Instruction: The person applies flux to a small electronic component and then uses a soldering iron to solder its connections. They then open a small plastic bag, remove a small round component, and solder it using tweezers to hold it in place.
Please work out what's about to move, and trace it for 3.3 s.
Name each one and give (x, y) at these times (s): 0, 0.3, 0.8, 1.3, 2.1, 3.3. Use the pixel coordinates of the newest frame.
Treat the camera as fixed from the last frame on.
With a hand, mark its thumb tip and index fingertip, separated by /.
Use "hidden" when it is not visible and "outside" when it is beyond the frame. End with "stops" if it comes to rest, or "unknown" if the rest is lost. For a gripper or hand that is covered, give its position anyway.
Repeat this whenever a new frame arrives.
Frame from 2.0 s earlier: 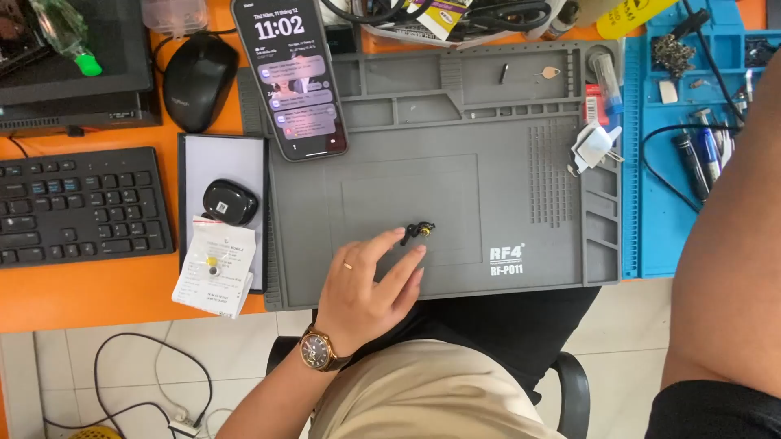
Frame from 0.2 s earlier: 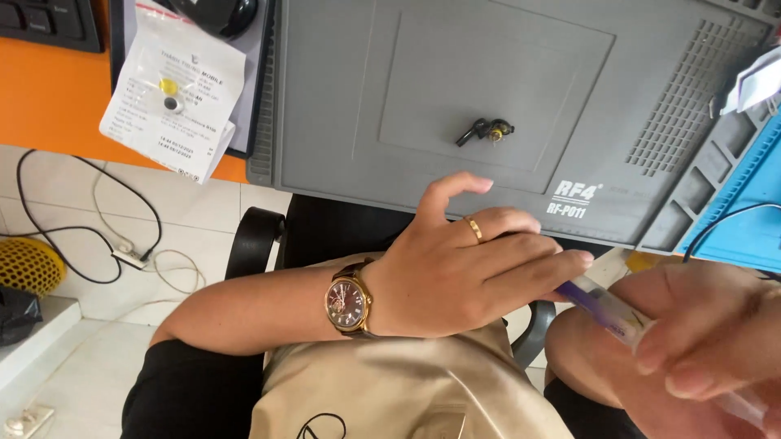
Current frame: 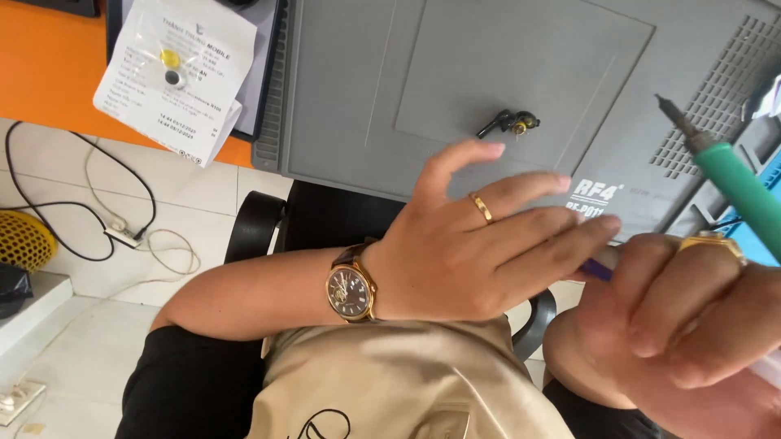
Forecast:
black wireless earbud: (508, 122) (508, 122) hidden hidden (523, 131) (525, 134)
flux syringe with blue label: (600, 265) (667, 214) (630, 192) (631, 197) (631, 202) (660, 211)
left hand: (599, 266)/(606, 219) (496, 152)/(512, 119) (473, 137)/(501, 117) (466, 130)/(497, 118) (466, 109)/(491, 126) (492, 118)/(486, 140)
right hand: outside/(704, 383) (762, 299)/(721, 309) (706, 252)/(692, 287) (682, 241)/(680, 280) (670, 247)/(678, 284) (751, 288)/(707, 289)

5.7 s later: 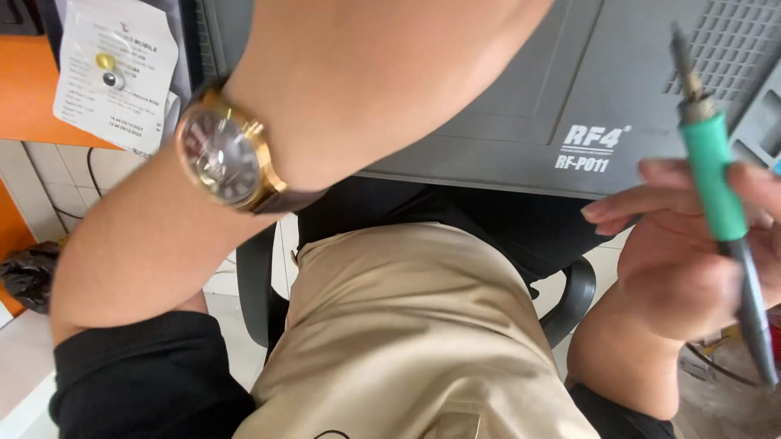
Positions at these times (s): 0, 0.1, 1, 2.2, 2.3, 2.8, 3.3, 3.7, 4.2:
black wireless earbud: hidden (493, 63) (475, 94) (473, 98) stops
soldering iron with green grip: (720, 201) (672, 230) (585, 218) (547, 212) (546, 212) (549, 220) (541, 215) stops
small yellow button battery: hidden (484, 76) (478, 95) (479, 100) (480, 101) (480, 102) (477, 105) stops
right hand: (740, 264)/(740, 178) (652, 230)/(687, 208) (545, 184)/(590, 180) (505, 170)/(543, 171) (503, 167)/(542, 169) (514, 184)/(550, 177) (504, 174)/(548, 176) (513, 188)/(541, 173) (507, 193)/(522, 166)

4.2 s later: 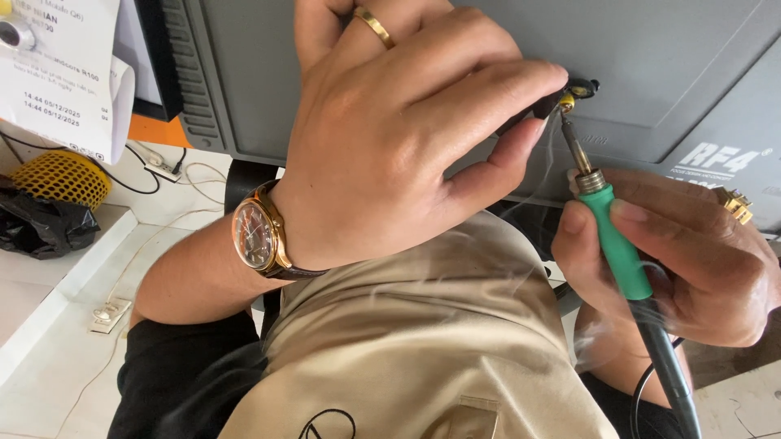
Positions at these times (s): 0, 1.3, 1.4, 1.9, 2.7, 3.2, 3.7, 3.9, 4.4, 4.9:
black wireless earbud: (561, 95) (553, 96) (554, 97) (551, 101) (549, 97) (549, 93) (550, 92) (550, 93) (549, 94) (545, 104)
soldering iron with green grip: (627, 268) (615, 273) (622, 278) (614, 271) (609, 265) (604, 266) (607, 263) (612, 265) stops
small yellow button battery: (565, 102) (561, 104) (561, 106) (555, 108) (546, 107) (544, 106) (542, 106) (543, 108) (542, 108) (538, 114)
left hand: (532, 88)/(548, 85) (523, 93)/(540, 90) (524, 94)/(540, 90) (517, 97)/(534, 96) (508, 95)/(530, 88) (495, 92)/(526, 83) (499, 81)/(527, 83) (496, 81)/(526, 82) (496, 81)/(519, 82) (484, 88)/(517, 93)
right hand: (579, 215)/(624, 200) (572, 206)/(624, 221) (574, 215)/(625, 219) (570, 202)/(616, 213) (563, 191)/(609, 216) (559, 199)/(604, 219) (561, 189)/(607, 214) (567, 190)/(613, 214) (562, 199)/(605, 216) (562, 200)/(610, 221)

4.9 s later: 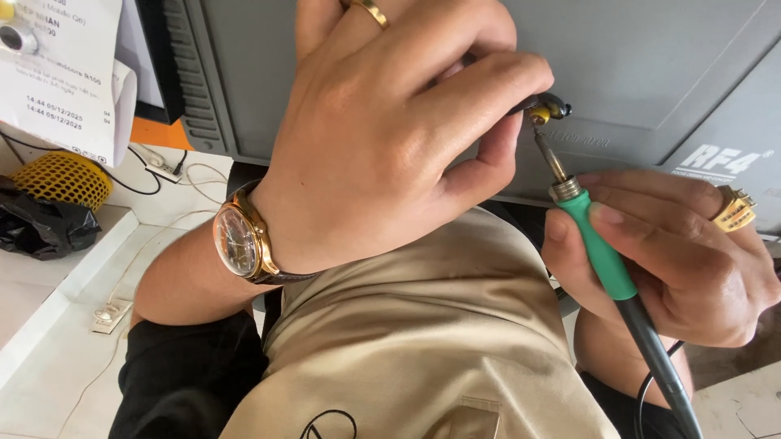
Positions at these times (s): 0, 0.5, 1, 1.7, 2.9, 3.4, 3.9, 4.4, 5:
black wireless earbud: (545, 105) (544, 109) (544, 107) (692, 123) (685, 146) (686, 139) (687, 137) (664, 118) (578, 25)
soldering iron with green grip: (611, 271) (610, 274) (611, 292) outside (726, 325) (745, 310) outside (761, 299) (756, 252)
left hand: (485, 89)/(517, 93) (486, 94)/(518, 92) (488, 90)/(524, 85) (662, 148)/(671, 101) (642, 186)/(651, 136) (645, 168)/(662, 127) (641, 167)/(660, 122) (632, 140)/(651, 94) (542, 34)/outside
right hand: (563, 201)/(611, 221) (559, 208)/(613, 219) (555, 239)/(616, 242) (703, 209)/(742, 237) (663, 162)/(721, 242) (679, 154)/(747, 221) (683, 163)/(762, 217) (681, 154)/(750, 203) (648, 150)/(695, 196)

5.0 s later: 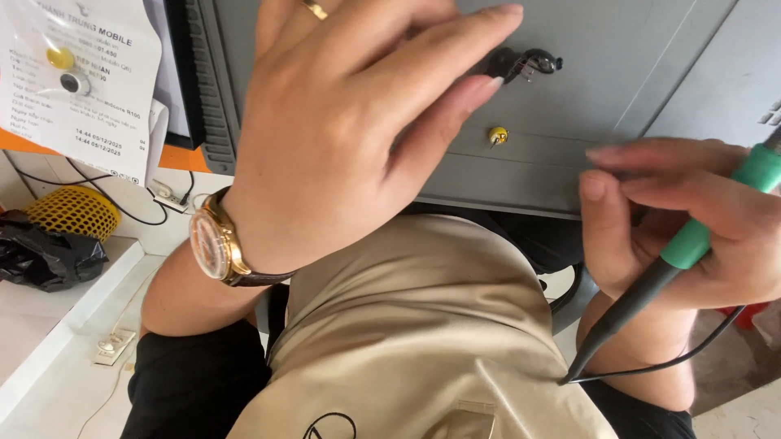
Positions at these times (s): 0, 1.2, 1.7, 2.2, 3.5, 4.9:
soldering iron with green grip: (693, 240) (700, 304) (589, 282) (580, 289) (572, 274) (633, 289)
small yellow button battery: (498, 135) (504, 135) (471, 146) hidden hidden (479, 144)
left hand: (487, 69)/(507, 21) (485, 123)/(464, 137) (454, 154)/(445, 155) (498, 88)/(483, 93) (473, 58)/(443, 96) (455, 67)/(443, 101)
right hand: (597, 159)/(640, 196) (746, 371)/(683, 250) (543, 237)/(579, 221) (531, 228)/(560, 235) (520, 206)/(555, 222) (583, 243)/(620, 231)

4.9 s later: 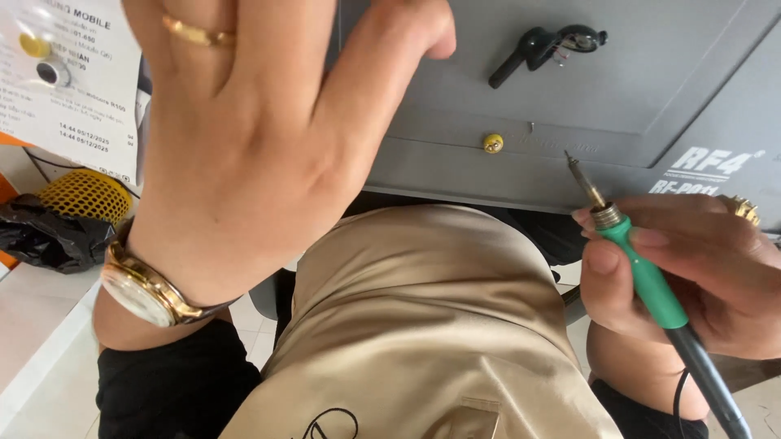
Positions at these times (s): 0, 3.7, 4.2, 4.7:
small plastic bag with receipt and round parts: (67, 79) (7, 78) outside (141, 331)
left hand: (468, 56)/(454, 95) outside outside (89, 294)/(142, 226)

